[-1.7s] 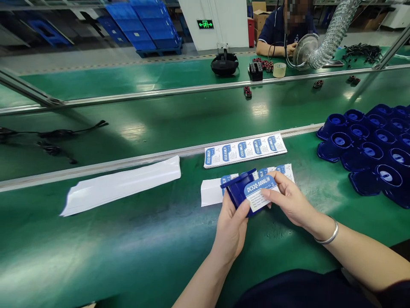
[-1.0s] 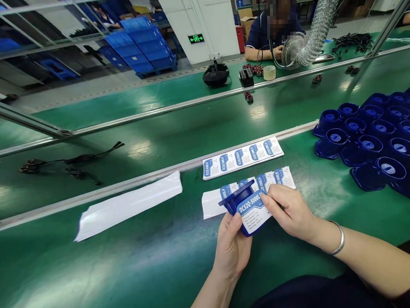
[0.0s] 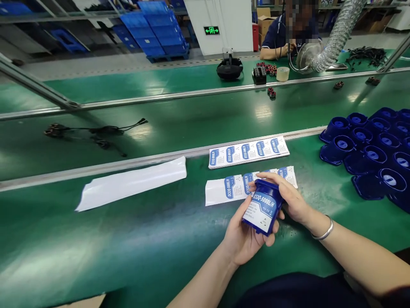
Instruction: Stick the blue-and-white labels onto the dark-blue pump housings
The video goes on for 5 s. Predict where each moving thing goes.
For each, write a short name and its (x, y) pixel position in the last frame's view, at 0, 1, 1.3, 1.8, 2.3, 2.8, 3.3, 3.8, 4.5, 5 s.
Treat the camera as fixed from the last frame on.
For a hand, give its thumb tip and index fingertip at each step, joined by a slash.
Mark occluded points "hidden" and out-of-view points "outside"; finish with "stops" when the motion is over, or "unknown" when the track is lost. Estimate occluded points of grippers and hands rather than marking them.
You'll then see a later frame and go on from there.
blue-and-white label: (261, 210) (266, 203) (264, 202) (261, 202) (259, 204) (255, 207) (256, 211) (256, 206) (257, 204) (260, 203)
left hand: (252, 193)/(278, 204) (277, 221)/(267, 189) (262, 201)/(265, 185) (271, 206)/(265, 188) (266, 206)/(258, 184) (265, 204)/(258, 188) (256, 196)/(257, 187) (272, 207)/(261, 187) (276, 209)/(268, 187) (272, 210)/(269, 187)
right hand: (277, 184)/(259, 175) (271, 177)/(272, 169) (270, 182)/(269, 169) (271, 184)/(268, 171) (273, 187)/(263, 171) (269, 193)/(260, 175) (266, 199)/(259, 179) (265, 195)/(260, 178) (265, 192)/(254, 180) (269, 184)/(257, 178)

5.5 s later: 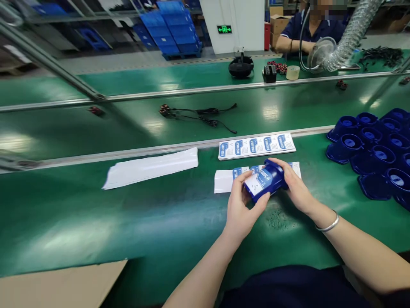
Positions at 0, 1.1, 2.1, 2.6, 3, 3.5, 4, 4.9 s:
dark-blue pump housing: (265, 181) (103, 202) (103, 202) (105, 203) (95, 201) stops
blue-and-white label: (259, 181) (105, 189) stops
dark-blue pump housing: hidden (345, 149) (345, 149) (344, 146) (297, 151) (245, 173) (245, 187) (254, 182)
blue-and-white label: (240, 174) (240, 174) (356, 118) (345, 115) (332, 112) (265, 179) (277, 175) (275, 187)
left hand: (268, 193)/(251, 172) (219, 196)/(209, 171) (207, 181)/(187, 165) (109, 190)/(80, 186) (143, 166)/(132, 168) (239, 165)/(257, 165) (235, 173)/(250, 172) (255, 180)/(254, 170)
right hand: (283, 169)/(270, 159) (246, 175)/(243, 165) (332, 147)/(358, 123) (335, 146)/(378, 119) (296, 155)/(334, 122) (263, 202)/(272, 183) (280, 180)/(285, 166) (269, 189)/(281, 187)

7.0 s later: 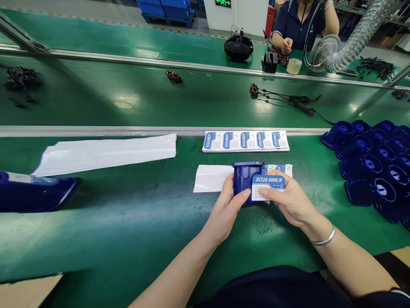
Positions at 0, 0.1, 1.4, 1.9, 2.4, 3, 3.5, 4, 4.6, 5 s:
left hand: (250, 186)/(247, 170) (250, 185)/(247, 170) (251, 184)/(248, 171) (249, 184)/(248, 172) (249, 184)/(246, 171) (256, 191)/(248, 172) (257, 193)/(249, 173) (257, 193)/(248, 172) (258, 194)/(247, 171) (256, 190)/(246, 171)
right hand: (259, 191)/(265, 185) (259, 191)/(265, 185) (265, 190)/(274, 185) (259, 193)/(267, 186) stops

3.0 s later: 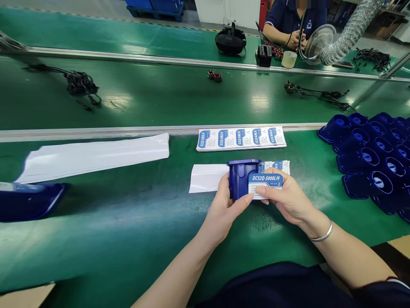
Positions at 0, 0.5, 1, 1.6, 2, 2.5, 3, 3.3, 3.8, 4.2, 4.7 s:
dark-blue pump housing: (243, 180) (244, 180) (243, 181) (243, 180) (243, 181) (242, 181) (235, 181) (237, 182) (243, 190) (238, 194) (256, 199)
blue-and-white label: (265, 185) (265, 185) (266, 185) (266, 185) (265, 186) (263, 184) (256, 183) (257, 185) (254, 197) (244, 202) (254, 203)
left hand: (252, 190)/(244, 170) (254, 192)/(245, 171) (254, 192)/(244, 170) (254, 192)/(243, 169) (252, 188)/(242, 169) (254, 191)/(245, 173) (243, 183)/(239, 169) (242, 185)/(240, 171) (244, 194)/(245, 176) (226, 198)/(233, 179) (245, 183)/(267, 195)
right hand: (256, 192)/(263, 184) (256, 191)/(263, 184) (256, 191)/(264, 183) (255, 191)/(264, 183) (254, 192)/(261, 185) (258, 185)/(261, 184) (262, 181)/(264, 178) (264, 181)/(277, 190) (269, 181)/(283, 199) (259, 181)/(269, 189) (271, 180)/(253, 166)

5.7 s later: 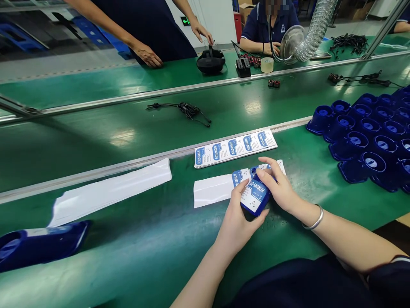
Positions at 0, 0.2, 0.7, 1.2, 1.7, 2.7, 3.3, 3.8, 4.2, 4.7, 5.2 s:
dark-blue pump housing: (256, 193) (254, 191) (245, 202) (242, 198) (236, 211) (242, 202) (233, 212) (241, 202) (241, 205) (247, 199) (247, 196)
blue-and-white label: (254, 195) (251, 194) (244, 207) (242, 202) (232, 217) (240, 206) (234, 219) (239, 207) (239, 205) (246, 201) (245, 195)
left hand: (267, 213)/(248, 181) (259, 203)/(250, 178) (243, 190)/(249, 183) (261, 204)/(249, 179) (241, 190)/(246, 187) (264, 207)/(248, 181) (249, 194)/(248, 187) (265, 203)/(253, 182) (258, 194)/(256, 185) (265, 207)/(258, 182) (259, 207)/(241, 178)
right hand: (256, 172)/(259, 161) (256, 175)/(255, 163) (259, 195)/(245, 177) (260, 184)/(247, 171) (255, 209)/(240, 187) (263, 191)/(250, 176) (254, 199)/(240, 186) (256, 188)/(245, 178) (251, 185)/(244, 175) (255, 174)/(249, 171) (264, 167)/(252, 167)

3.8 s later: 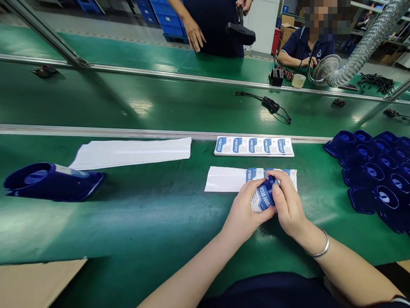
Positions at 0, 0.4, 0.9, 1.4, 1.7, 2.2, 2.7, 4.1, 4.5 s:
dark-blue pump housing: (265, 194) (266, 197) (271, 193) (271, 190) (191, 182) (71, 195) (59, 192) outside outside
blue-and-white label: (261, 198) (261, 197) (267, 195) (267, 190) (204, 169) (96, 180) (86, 177) (45, 177) (45, 177)
blue-and-white label: (253, 174) (253, 174) (253, 174) (253, 174) (253, 174) (253, 174) (253, 174) (258, 176) (282, 157)
left hand: (277, 204)/(269, 182) (275, 193)/(270, 185) (278, 207)/(272, 183) (272, 207)/(259, 175) (215, 173)/(196, 164) (118, 183)/(74, 173) (106, 183)/(46, 189) (250, 193)/(239, 168) (253, 185)/(245, 163)
right hand: (275, 187)/(266, 175) (271, 183)/(263, 173) (275, 175)/(267, 170) (283, 171)/(269, 168) (282, 172)/(271, 169) (275, 177)/(267, 177) (276, 177)/(270, 176) (266, 177)/(262, 180) (298, 161)/(291, 161)

